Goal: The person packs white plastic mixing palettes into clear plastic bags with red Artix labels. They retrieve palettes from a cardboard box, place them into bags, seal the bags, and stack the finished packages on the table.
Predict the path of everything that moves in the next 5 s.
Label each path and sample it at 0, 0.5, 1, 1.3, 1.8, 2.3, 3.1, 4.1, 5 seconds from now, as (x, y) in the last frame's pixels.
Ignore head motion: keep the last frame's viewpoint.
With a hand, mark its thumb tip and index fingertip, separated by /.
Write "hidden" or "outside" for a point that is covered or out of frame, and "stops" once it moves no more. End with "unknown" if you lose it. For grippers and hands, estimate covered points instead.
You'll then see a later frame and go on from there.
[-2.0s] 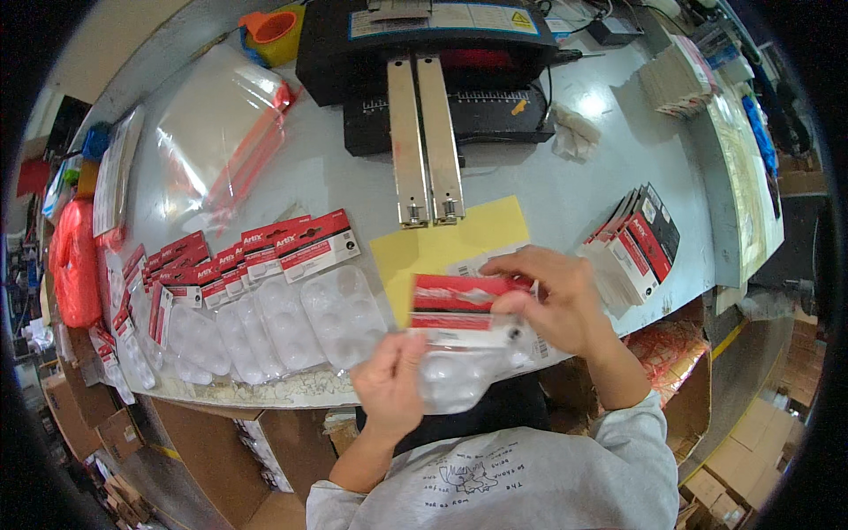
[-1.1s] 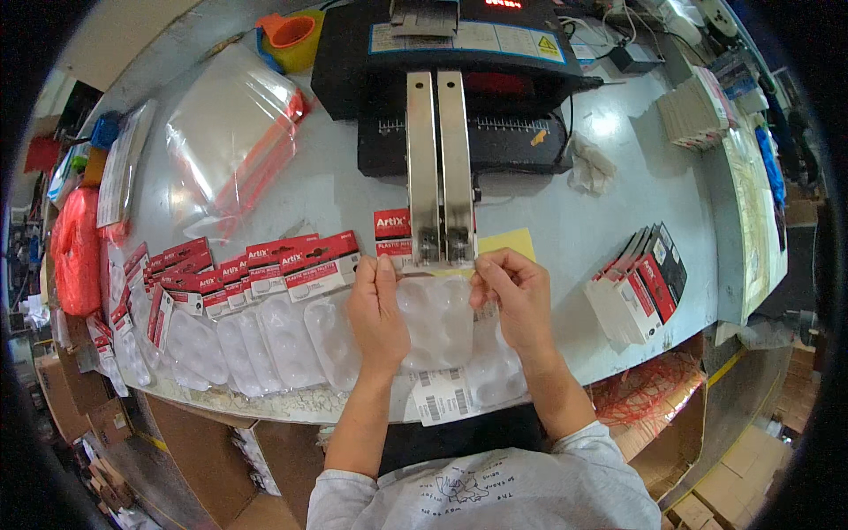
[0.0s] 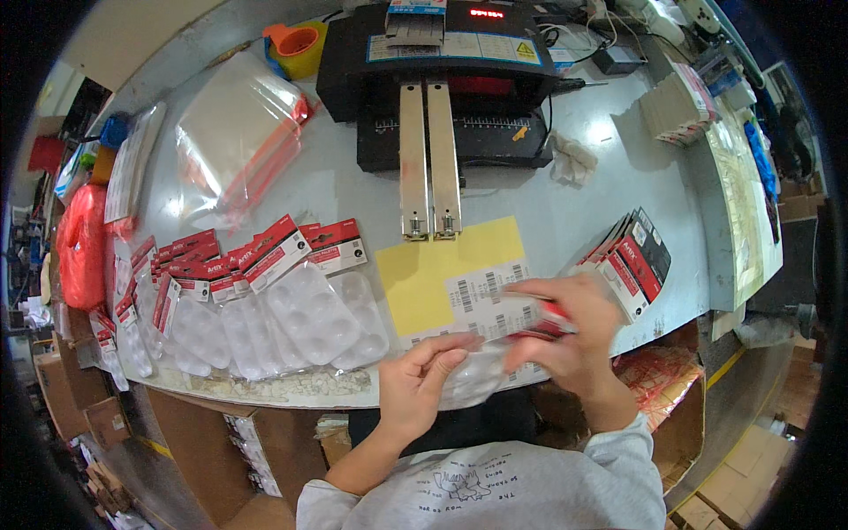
white palette in clear bag: (470, 376) (462, 379) (463, 381) (432, 374) (429, 320) (420, 329) hidden hidden hidden
red Artix header card: (546, 319) (488, 315) (476, 329) (436, 300) (420, 244) (409, 252) hidden hidden hidden
pile of packaged palettes with red headers: (225, 311) (225, 311) (225, 311) (225, 311) (225, 311) (225, 311) (145, 321) hidden hidden
left hand: (460, 354)/(465, 338) (442, 351)/(447, 349) (445, 351)/(445, 351) (396, 321)/(404, 325) (382, 260)/(388, 277) (379, 280)/(370, 275) (229, 304)/(209, 274) (579, 461)/(575, 470) (576, 468)/(572, 472)
right hand: (497, 361)/(524, 295) (466, 324)/(491, 306) (467, 340)/(490, 314) (485, 327)/(484, 330) (470, 265)/(463, 273) (470, 266)/(461, 283) (435, 354)/(452, 308) (445, 447)/(463, 452) (453, 449)/(469, 462)

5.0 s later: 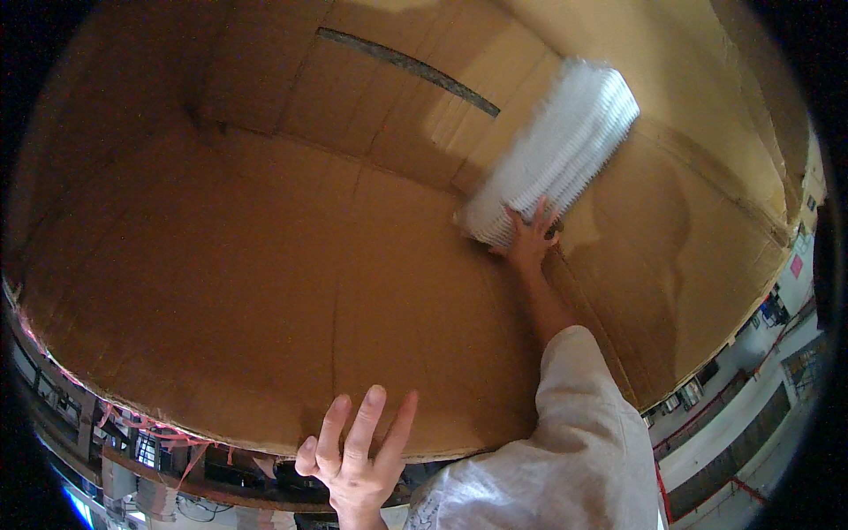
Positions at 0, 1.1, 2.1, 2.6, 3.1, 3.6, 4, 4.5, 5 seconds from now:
stack of bagged white palettes: (550, 156) (553, 145) outside (425, 529) outside outside outside (380, 529) outside
left hand: (394, 415)/(408, 403) (393, 408)/(417, 377) (393, 510)/(389, 486) (423, 497)/(399, 471) (419, 507)/(388, 474) outside/(390, 493) (391, 510)/(387, 488) (392, 511)/(386, 493) (385, 510)/(391, 507)
right hand: (494, 249)/(510, 206) (495, 229)/(514, 200) outside outside/(381, 521) (403, 526)/(361, 517) (387, 526)/(340, 528) (359, 523)/(330, 498) (368, 512)/(333, 498) (262, 508)/(229, 515)

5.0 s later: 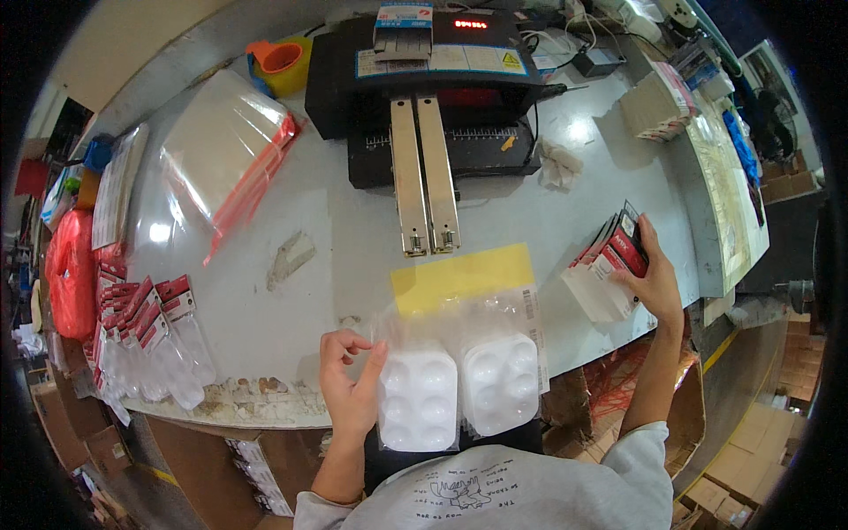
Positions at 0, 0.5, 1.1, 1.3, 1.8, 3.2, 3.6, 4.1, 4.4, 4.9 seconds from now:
white palette in clear bag: (419, 397) (421, 400) (440, 413) (436, 407) (441, 407) (426, 322) (421, 335) (219, 334) stops
red Artix header card: (623, 254) (623, 265) (438, 350) (433, 340) (451, 346) (410, 236) (408, 243) (186, 285) stops
white palette in clear bag: hidden hidden hidden hidden hidden (415, 411) (415, 411) (415, 411) (423, 407) (448, 408)
red Artix header card: hidden hidden hidden hidden hidden hidden hidden (626, 250) (633, 260) (468, 343)
left hand: (384, 348)/(364, 350) (387, 356)/(369, 358) (419, 367)/(424, 366) (420, 364)/(422, 366) (427, 363)/(423, 367) (382, 263)/(390, 289) (364, 271)/(371, 289) (382, 356)/(367, 353) (385, 357)/(394, 352) (430, 366)/(429, 362)
right hand: (611, 274)/(643, 217) (611, 277)/(638, 242) (442, 324)/(457, 304) (456, 319)/(465, 304) (455, 339)/(473, 316) (469, 258)/(469, 274) (525, 251)/(536, 216) (613, 270)/(640, 224) (619, 261)/(639, 235) (452, 357)/(498, 338)

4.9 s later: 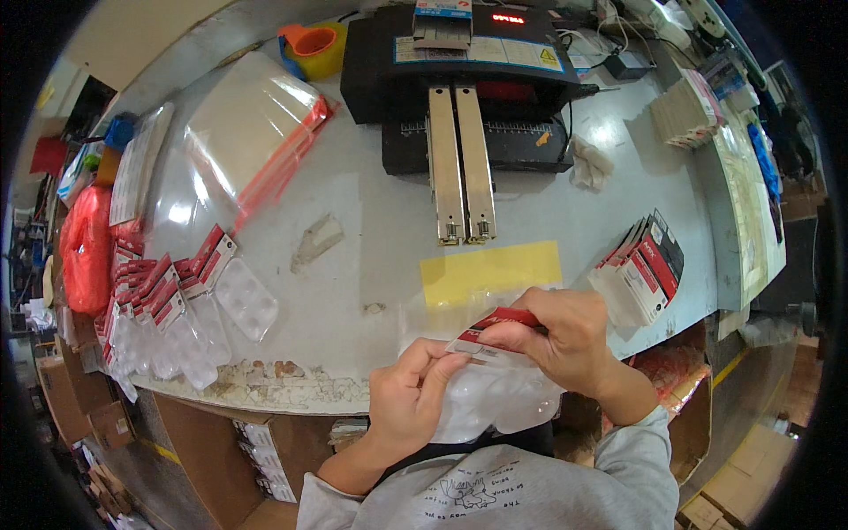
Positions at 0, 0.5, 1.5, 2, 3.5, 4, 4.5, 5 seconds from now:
white palette in clear bag: (470, 397) (445, 383) (318, 319) (267, 313) stops
red Artix header card: (501, 329) (446, 297) (290, 241) (240, 254) stops
white palette in clear bag: hidden hidden (436, 387) (432, 391) (471, 395) (472, 391) (441, 381) (450, 344)
red Artix header card: hidden hidden (648, 253) (650, 266) (519, 321) (496, 322) (443, 297) (444, 258)
left hand: (454, 354)/(453, 350) (397, 324)/(407, 326) (275, 279)/(266, 275) (395, 348)/(389, 354) (463, 356)/(467, 353) (440, 345)/(442, 343) (397, 323)/(409, 330) (405, 276)/(410, 292)
right hand: (480, 344)/(526, 328) (504, 329)/(499, 338) (626, 274)/(664, 219) (634, 276)/(661, 237) (507, 320)/(521, 298) (508, 310)/(517, 285) (512, 330)/(497, 338) (499, 275)/(492, 288)

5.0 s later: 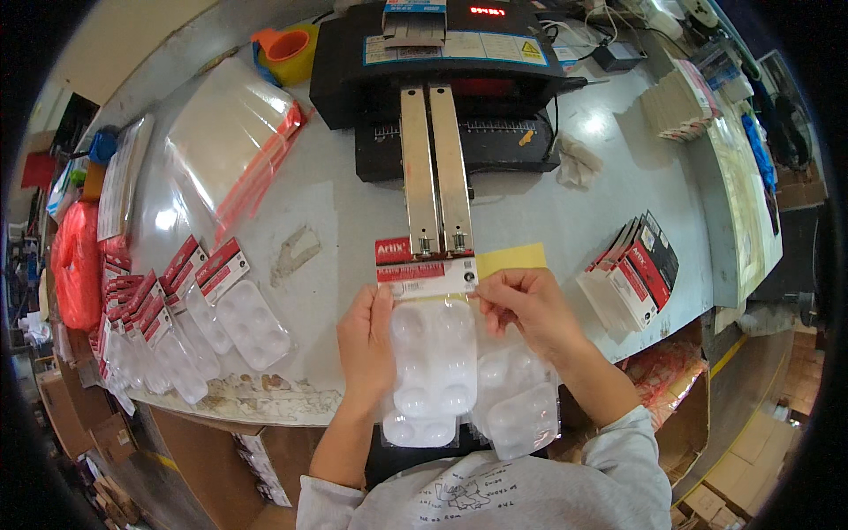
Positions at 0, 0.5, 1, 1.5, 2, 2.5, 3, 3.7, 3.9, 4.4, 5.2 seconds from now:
white palette in clear bag: (435, 355) (437, 335) (437, 340) (432, 333) (288, 326) stops
red Artix header card: (425, 266) (421, 243) (423, 249) (422, 239) (252, 269) stops
white palette in clear bag: (525, 420) (525, 420) (525, 420) (525, 420) (525, 420) (543, 455) (489, 422) (442, 413) (441, 407) (429, 393) (435, 328)
red Artix header card: hidden hidden hidden hidden hidden hidden (644, 279) (485, 320) (484, 325) (426, 300) (422, 239)
left hand: (384, 288)/(390, 303) (384, 264)/(391, 289) (385, 267)/(389, 292) (379, 268)/(387, 283) (394, 433)/(369, 401) (501, 471)/(505, 466) (436, 358)/(446, 342) (432, 356)/(440, 351) (432, 353)/(434, 353) (374, 336)/(386, 338) (385, 260)/(391, 291)
right hand: (481, 285)/(475, 298) (481, 259)/(476, 271) (479, 266)/(477, 277) (484, 256)/(477, 264) (624, 266)/(602, 259) (638, 276)/(629, 267) (618, 290)/(655, 228) (475, 338)/(487, 311) (478, 351)/(495, 325) (494, 338)/(489, 346) (479, 256)/(476, 265)

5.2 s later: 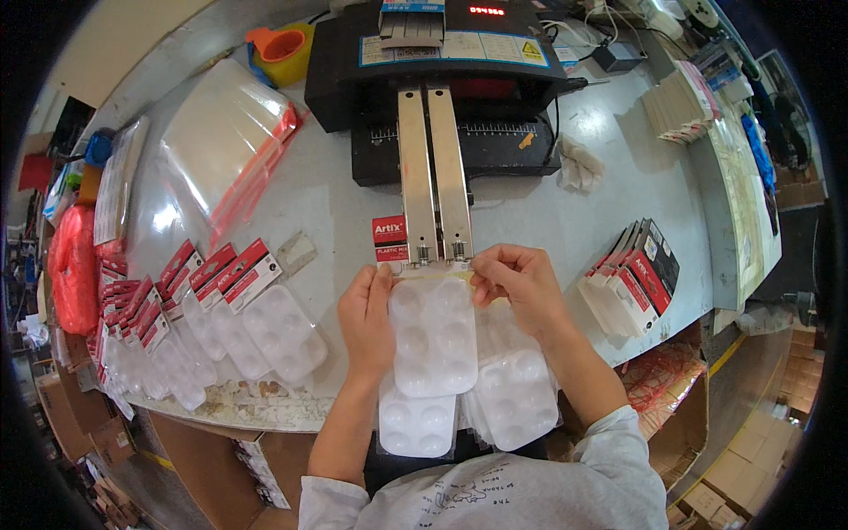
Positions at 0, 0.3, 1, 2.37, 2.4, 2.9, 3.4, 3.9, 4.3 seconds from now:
white palette in clear bag: (433, 335) (438, 333) (258, 332) (258, 332) (258, 332) (258, 332) (258, 332) hidden hidden
red Artix header card: (420, 244) (423, 241) (236, 267) (236, 267) (236, 267) (236, 267) (236, 267) hidden hidden
white palette in clear bag: (416, 424) (416, 424) (416, 424) (454, 441) (455, 440) (433, 412) (438, 335) (271, 337) (271, 337)
red Artix header card: hidden hidden (640, 287) (482, 377) (482, 377) (435, 328) (422, 244) (231, 282) (231, 282)
white palette in clear bag: hidden hidden (523, 405) (523, 405) (523, 405) (523, 405) (523, 405) (523, 405) (505, 402)
red Artix header card: hidden hidden hidden hidden hidden hidden hidden (634, 271) (653, 290)
left hand: (383, 267)/(388, 298) (386, 264)/(391, 294) (362, 364)/(342, 356) (438, 390)/(440, 387) (437, 390)/(439, 388) (379, 358)/(391, 364) (382, 267)/(389, 289) (430, 367)/(399, 349) (481, 384)/(467, 377)
right hand: (479, 261)/(475, 270) (483, 259)/(477, 267) (614, 297)/(652, 225) (459, 379)/(514, 364) (458, 377)/(515, 364) (502, 358)/(499, 365) (480, 257)/(475, 267) (621, 293)/(658, 231) (621, 309)/(650, 271)

